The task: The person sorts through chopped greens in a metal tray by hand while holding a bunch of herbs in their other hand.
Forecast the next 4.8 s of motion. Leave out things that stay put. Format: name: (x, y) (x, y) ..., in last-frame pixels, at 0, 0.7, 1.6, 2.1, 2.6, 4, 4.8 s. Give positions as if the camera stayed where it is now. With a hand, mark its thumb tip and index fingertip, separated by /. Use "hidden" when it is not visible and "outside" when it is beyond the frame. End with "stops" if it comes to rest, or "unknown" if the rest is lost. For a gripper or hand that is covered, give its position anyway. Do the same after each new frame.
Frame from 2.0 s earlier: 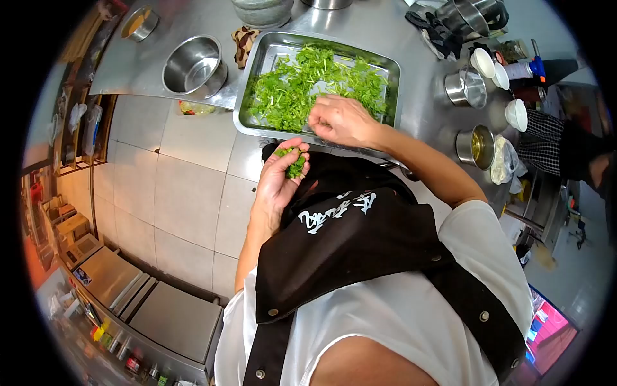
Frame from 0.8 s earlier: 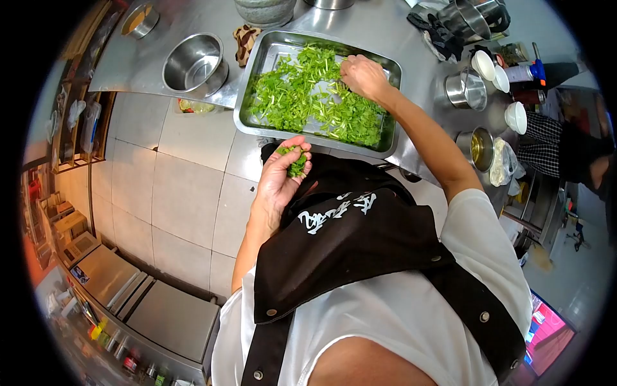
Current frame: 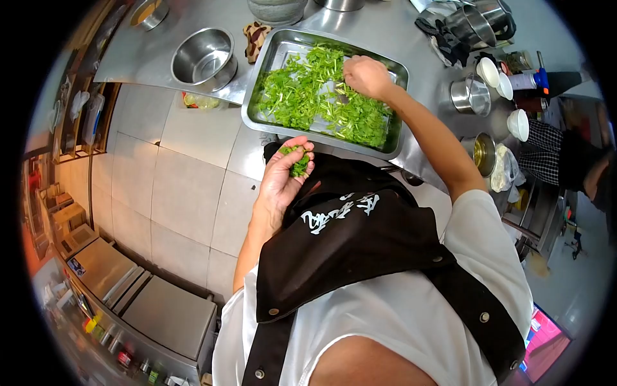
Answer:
right hand: (351, 75)/(353, 73) (337, 90)/(337, 94) (357, 110)/(347, 115) (343, 95)/(325, 94) (367, 81)/(349, 80) (364, 110)/(344, 110) (369, 117)/(354, 119)

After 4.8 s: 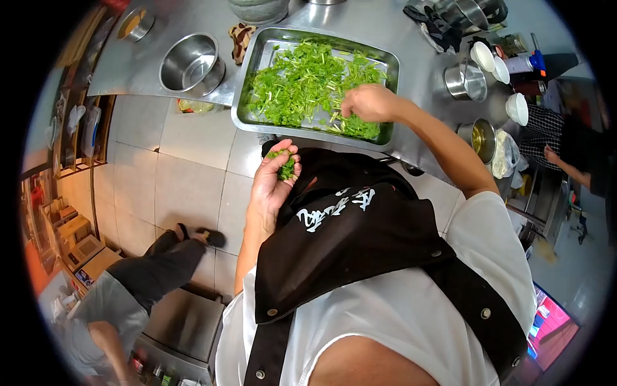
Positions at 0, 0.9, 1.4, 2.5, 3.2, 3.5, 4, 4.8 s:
right hand: (360, 110)/(345, 112) (329, 94)/(318, 88) (325, 106)/(310, 99) (356, 93)/(345, 83) (370, 80)/(358, 63) (372, 70)/(363, 54) (368, 78)/(359, 65) (362, 90)/(346, 82)

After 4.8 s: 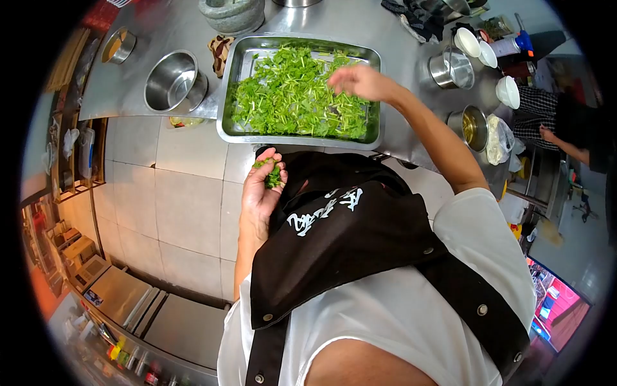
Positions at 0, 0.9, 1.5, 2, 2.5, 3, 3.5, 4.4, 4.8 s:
bunch of green herbs: (271, 174) (272, 176) (273, 173) (282, 169) (294, 161) (281, 170) (278, 171) (294, 158) (299, 152)
left hand: (270, 161)/(271, 151) (271, 162)/(272, 152) (273, 160)/(274, 150) (282, 156)/(283, 145) (296, 146)/(297, 140) (283, 155)/(283, 147) (279, 158)/(279, 148) (298, 145)/(300, 133) (303, 139)/(304, 122)
right hand: (344, 90)/(327, 83) (340, 101)/(335, 101) (331, 112)/(331, 108) (327, 110)/(325, 112) (308, 142)/(307, 137) (338, 78)/(335, 76) (339, 78)/(338, 77) (317, 106)/(318, 103) (314, 109)/(315, 108)

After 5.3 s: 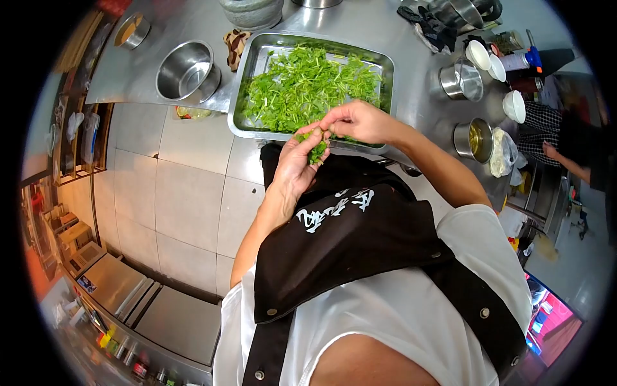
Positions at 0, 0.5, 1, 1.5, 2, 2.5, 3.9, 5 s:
bunch of green herbs: (316, 149) (306, 159) (299, 161) (301, 160) (304, 160) (310, 158) hidden (302, 162)
left hand: (317, 132)/(320, 124) (310, 142)/(312, 135) (301, 145)/(304, 137) (302, 145)/(306, 137) (305, 143)/(310, 136) (308, 142)/(308, 137) unknown
right hand: (332, 130)/(324, 129) (332, 81)/(324, 80) (333, 88)/(331, 85) (338, 93)/(335, 89) (342, 92)/(339, 86) (321, 140)/(308, 132) (324, 83)/(315, 81) (328, 87)/(322, 83)

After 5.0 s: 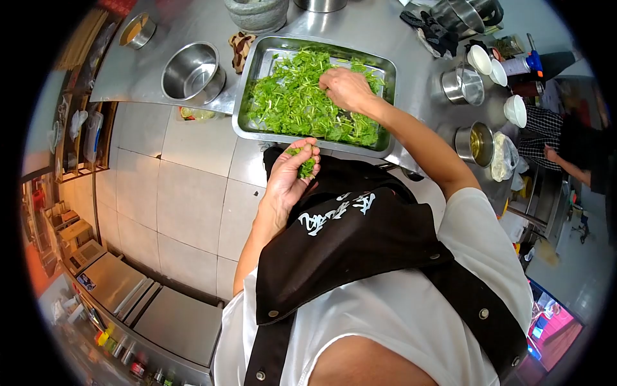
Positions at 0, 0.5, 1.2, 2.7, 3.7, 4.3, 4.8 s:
bunch of green herbs: (306, 164) (308, 159) (299, 163) (288, 172) stops
left hand: (309, 146)/(313, 141) (311, 142)/(314, 134) (300, 147)/(302, 141) (287, 158)/(288, 150) (289, 155)/(289, 148) stops
right hand: (332, 91)/(326, 87) (335, 101)/(328, 97) (371, 73)/(370, 61) (348, 79)/(342, 74) (341, 93)/(334, 90) (367, 79)/(363, 71) (358, 76)/(350, 69)

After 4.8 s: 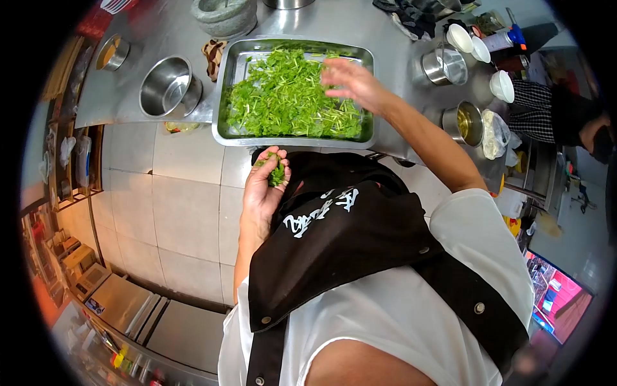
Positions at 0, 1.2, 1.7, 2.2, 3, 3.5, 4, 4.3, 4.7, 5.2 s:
right hand: (332, 68)/(324, 63) (339, 119)/(339, 123) (318, 82)/(310, 81) (327, 75)/(321, 72) (315, 65)/(307, 58) (336, 80)/(330, 80) (328, 94)/(325, 93) (327, 88)/(323, 87) (327, 94)/(320, 94) (328, 85)/(319, 82)

